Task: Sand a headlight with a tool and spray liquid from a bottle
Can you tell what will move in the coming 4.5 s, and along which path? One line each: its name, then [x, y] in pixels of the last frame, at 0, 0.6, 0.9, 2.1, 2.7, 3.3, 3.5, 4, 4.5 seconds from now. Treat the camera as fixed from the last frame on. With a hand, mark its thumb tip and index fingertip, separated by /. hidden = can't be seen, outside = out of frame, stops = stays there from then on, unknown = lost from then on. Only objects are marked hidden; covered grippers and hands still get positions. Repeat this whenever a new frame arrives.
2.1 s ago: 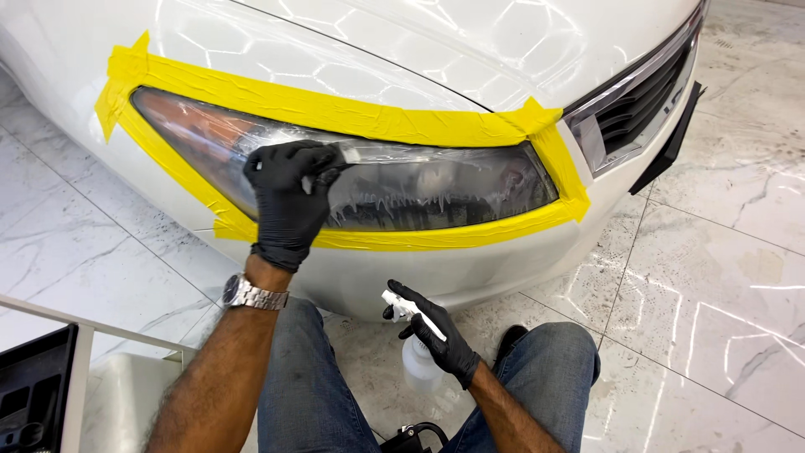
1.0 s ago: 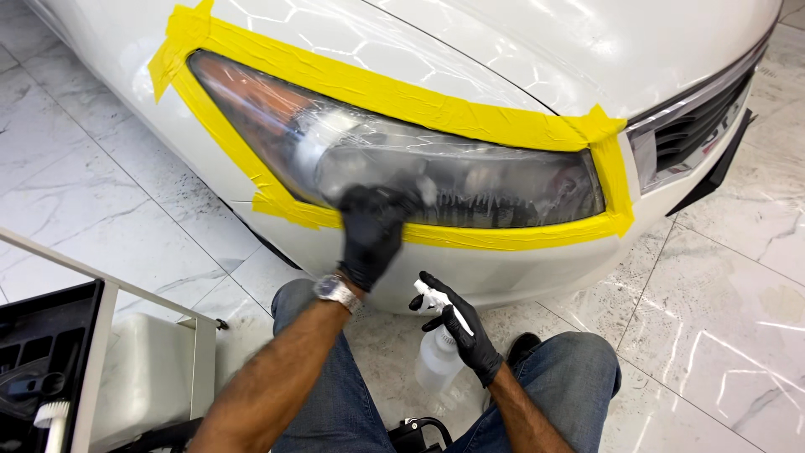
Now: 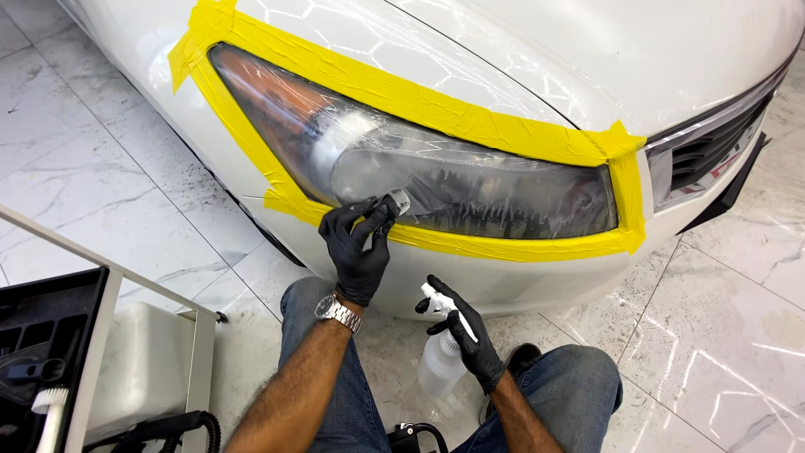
small grey sanding block: [394, 203] [368, 168] [425, 198] [390, 138] [408, 150] [471, 215] [445, 175] [387, 146] [369, 139]
left hand: [374, 215]/[381, 207] [364, 184]/[356, 174] [393, 214]/[396, 209] [377, 162]/[381, 161] [397, 173]/[405, 159] [451, 212]/[467, 206] [429, 187]/[445, 179] [382, 171]/[384, 169] [366, 161]/[363, 155]

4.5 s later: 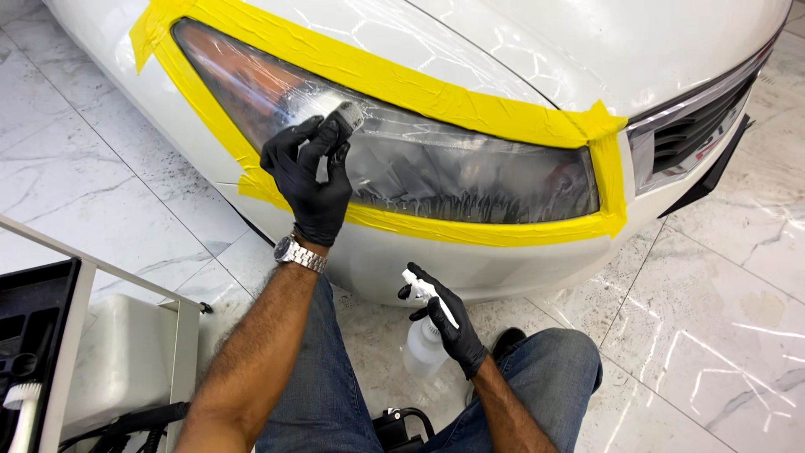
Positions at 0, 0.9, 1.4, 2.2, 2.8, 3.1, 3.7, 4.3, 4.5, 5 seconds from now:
small grey sanding block: [345, 120] [315, 133] [423, 206] [406, 188] [445, 152] [463, 148] [544, 166] [546, 174] [544, 178] [327, 205]
translucent spray bottle with white trigger: [425, 332] [423, 331] [425, 334] [407, 338] [414, 354] [409, 353] [405, 346] [408, 343] [405, 343] [409, 358]
left hand: [343, 142]/[339, 136] [319, 158]/[305, 149] [410, 209]/[419, 208] [403, 197]/[390, 196] [430, 161]/[448, 154] [450, 157]/[470, 150] [529, 171]/[544, 175] [534, 180]/[545, 183] [523, 182]/[543, 184] [328, 227]/[315, 210]
right hand: [430, 297]/[412, 265] [429, 298]/[408, 270] [441, 283]/[427, 268] [394, 310]/[393, 292] [398, 323]/[397, 308] [396, 320]/[392, 302] [391, 318]/[387, 298] [398, 323]/[399, 307] [393, 326]/[396, 308] [394, 335]/[397, 319]

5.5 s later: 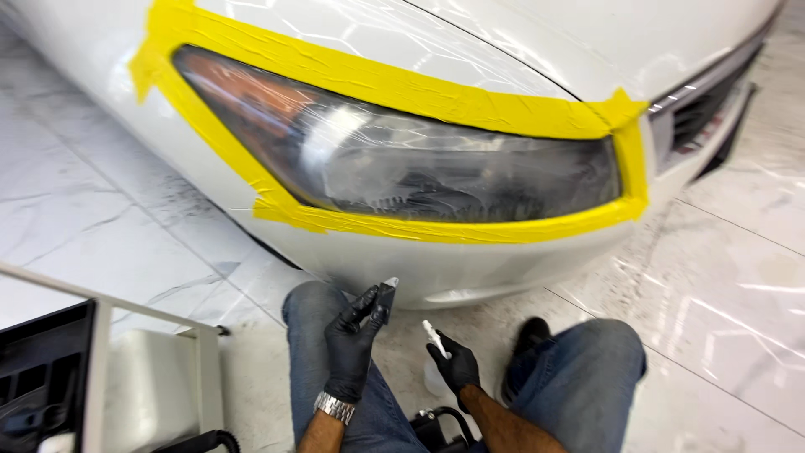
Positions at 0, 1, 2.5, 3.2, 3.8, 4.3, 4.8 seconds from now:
small grey sanding block: [386, 294] [450, 320] [614, 162] [592, 174] [607, 161] [607, 157] [611, 151]
left hand: [386, 312]/[379, 292] [441, 312]/[451, 310] [441, 321]/[442, 309] [432, 321]/[432, 307] [434, 316]/[436, 301] [434, 316]/[435, 301] [421, 321]/[432, 316]
right hand: [429, 345]/[435, 332] [447, 336]/[451, 306] [591, 172]/[639, 163] [585, 184]/[588, 200] [590, 164]/[602, 177] [591, 157]/[604, 167] [598, 151]/[606, 165]

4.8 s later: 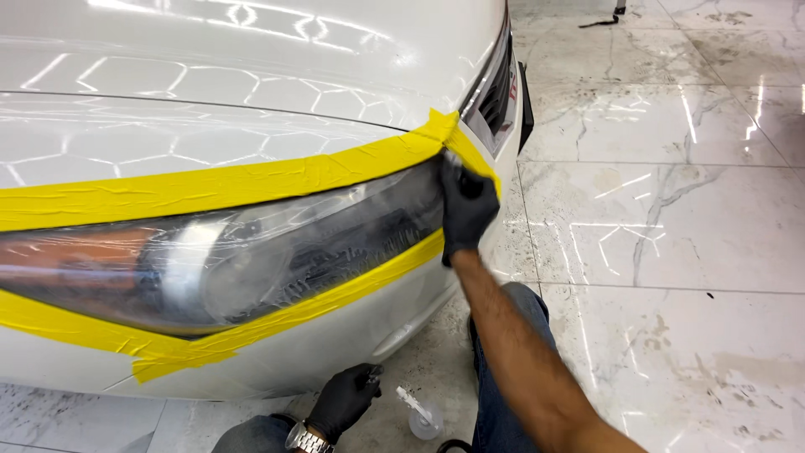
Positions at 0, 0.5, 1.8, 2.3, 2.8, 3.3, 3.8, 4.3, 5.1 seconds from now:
small grey sanding block: [452, 161] [433, 189] [450, 166] [459, 175] [370, 206] [341, 210] [386, 194] [455, 177] [450, 175]
left hand: [376, 381]/[385, 369] [393, 378]/[397, 365] [403, 387]/[391, 367] [383, 391]/[371, 384] [391, 395]/[379, 389] [394, 392]/[380, 387] [396, 390]/[380, 371] stops
right hand: [442, 165]/[454, 172] [429, 188]/[444, 189] [441, 177]/[456, 183] [455, 178]/[466, 188] [394, 206]/[404, 220] [347, 221]/[368, 217] [375, 212]/[400, 201] [437, 187]/[454, 187] [442, 185]/[452, 189]

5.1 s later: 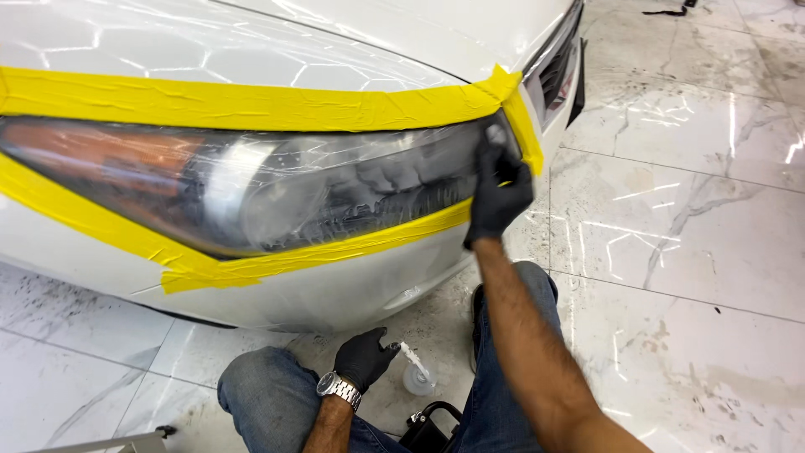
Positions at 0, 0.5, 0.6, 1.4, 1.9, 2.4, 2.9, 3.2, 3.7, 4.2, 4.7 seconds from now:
small grey sanding block: [496, 137] [484, 143] [500, 124] [486, 142] [487, 145] [504, 126] [437, 161] [435, 162] [490, 130] [468, 166] [480, 148]
right hand: [485, 147]/[494, 153] [478, 144]/[492, 152] [489, 129]/[501, 141] [480, 146]/[495, 150] [482, 144]/[491, 151] [496, 137]/[504, 149] [442, 168]/[460, 166] [456, 167]/[461, 166] [477, 148]/[493, 154] [459, 174]/[476, 181] [477, 155]/[486, 166]

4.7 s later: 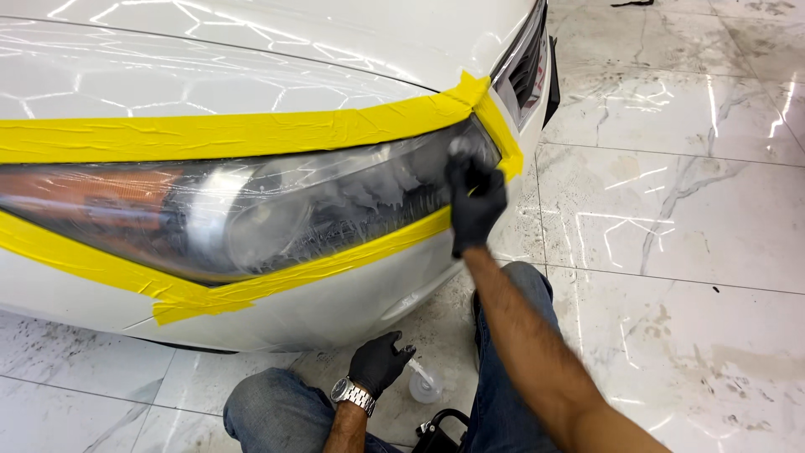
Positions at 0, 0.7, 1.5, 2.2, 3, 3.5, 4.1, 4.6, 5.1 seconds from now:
small grey sanding block: [460, 151] [453, 171] [450, 171] [485, 131] [462, 139] [438, 170] [481, 126] [489, 128] [426, 183]
right hand: [457, 158]/[467, 168] [449, 175]/[468, 174] [449, 176]/[467, 177] [483, 136]/[493, 140] [451, 159]/[468, 156] [438, 170]/[451, 168] [477, 142]/[489, 145] [480, 141]/[493, 145] [438, 180]/[453, 178]

